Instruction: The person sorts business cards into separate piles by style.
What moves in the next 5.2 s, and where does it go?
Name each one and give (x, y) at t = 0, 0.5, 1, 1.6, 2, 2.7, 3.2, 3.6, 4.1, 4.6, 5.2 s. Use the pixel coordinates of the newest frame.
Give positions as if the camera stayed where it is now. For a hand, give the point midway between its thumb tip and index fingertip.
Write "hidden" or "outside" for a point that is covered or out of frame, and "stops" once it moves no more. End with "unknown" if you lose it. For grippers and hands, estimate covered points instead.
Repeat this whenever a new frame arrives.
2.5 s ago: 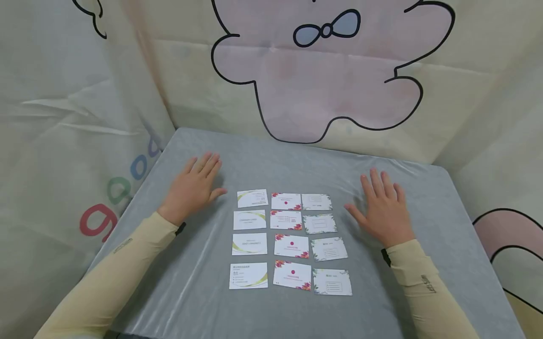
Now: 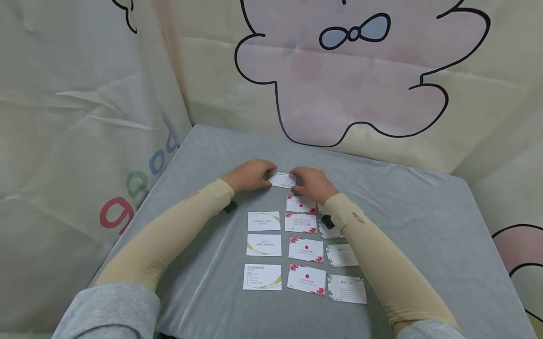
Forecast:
white business card with yellow curves: (264, 221) (264, 221) (264, 219) (266, 212) (279, 183) stops
left hand: (277, 176) (259, 209) (255, 218) (258, 209) (272, 180) (276, 174) (276, 175) (275, 174) (273, 174) (254, 236) (256, 242)
right hand: (294, 181) (281, 217) (277, 223) (281, 214) (292, 186) (295, 180) (296, 180) (296, 180) (295, 182) (278, 244) (279, 247)

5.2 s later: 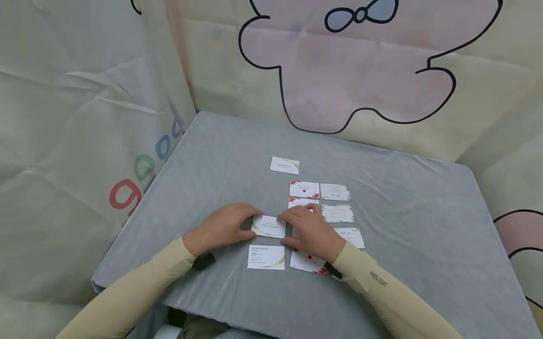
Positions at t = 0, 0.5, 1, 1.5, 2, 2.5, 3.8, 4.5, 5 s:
white business card with yellow curves: (269, 226) (279, 194) (285, 165) (286, 165) (286, 166) (285, 165) (285, 166) (285, 166) hidden
white business card with yellow curves: (266, 257) (266, 257) (266, 257) (266, 257) (266, 257) (266, 257) (268, 251) (276, 205) (288, 167)
left hand: (261, 226) (271, 192) (278, 162) (280, 161) (282, 162) (280, 165) (262, 253) (270, 204) (282, 164)
right hand: (284, 231) (292, 197) (296, 166) (297, 167) (297, 167) (298, 170) (281, 255) (288, 207) (298, 168)

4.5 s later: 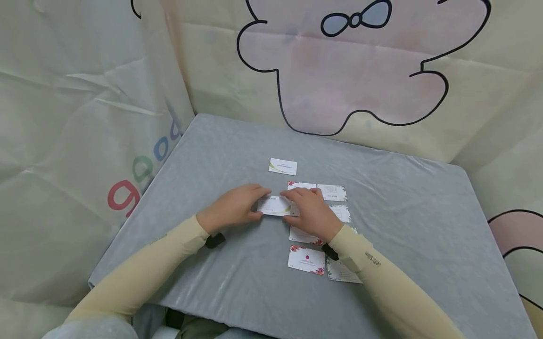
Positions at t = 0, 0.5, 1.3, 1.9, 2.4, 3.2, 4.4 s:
white business card with yellow curves: (274, 205) (286, 168) stops
business card with red flowers: (302, 186) (302, 186) (302, 186) (302, 186) (305, 190) (309, 183) (315, 171)
left hand: (268, 205) (280, 165) (280, 163) (280, 164) (299, 188) (303, 181) (310, 169)
right hand: (286, 207) (296, 169) (296, 167) (296, 167) (316, 188) (319, 184) (327, 173)

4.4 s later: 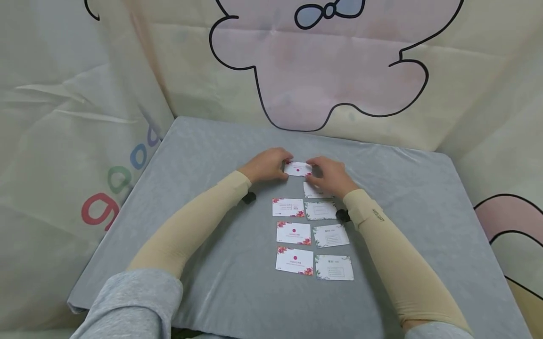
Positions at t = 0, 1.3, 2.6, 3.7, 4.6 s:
business card with red flowers: (288, 207) (289, 205) (298, 168) stops
left hand: (294, 168) (284, 205) (295, 165) (288, 217) (287, 223)
right hand: (311, 171) (302, 209) (311, 168) (305, 219) (304, 227)

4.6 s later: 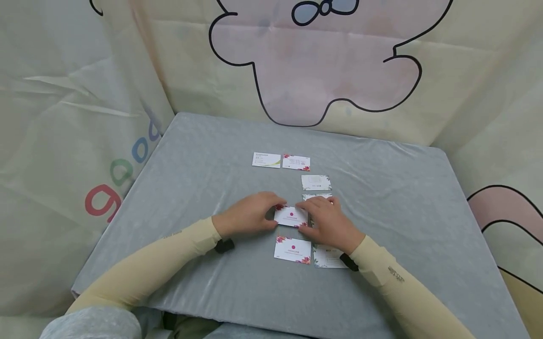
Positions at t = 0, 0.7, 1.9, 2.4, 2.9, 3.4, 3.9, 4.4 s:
business card with red flowers: (291, 217) (297, 167) (296, 162) stops
business card with red flowers: (293, 250) (293, 250) (293, 250) (293, 250) (292, 250) (292, 248) (294, 242) (294, 193)
left hand: (285, 214) (291, 165) (291, 159) (289, 178) (286, 249) (286, 248) (287, 240) (290, 192)
right hand: (302, 218) (308, 169) (308, 162) (308, 179) (301, 256) (303, 255) (304, 246) (306, 194)

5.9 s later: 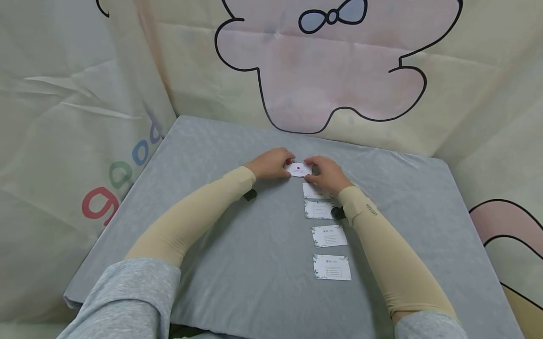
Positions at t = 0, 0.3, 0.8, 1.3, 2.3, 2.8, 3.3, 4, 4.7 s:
business card with green leaves: (314, 191) (314, 191) (324, 191) (327, 192) (333, 176) stops
business card with green leaves: (319, 210) (319, 210) (319, 210) (319, 210) (319, 210) (319, 210) (321, 209) (322, 206) (330, 178)
left hand: (296, 167) (296, 167) (319, 186) (319, 189) (330, 173) (328, 174) (319, 210) (318, 204) (327, 177)
right hand: (309, 170) (311, 170) (333, 188) (333, 190) (342, 177) (344, 180) (335, 210) (336, 208) (344, 181)

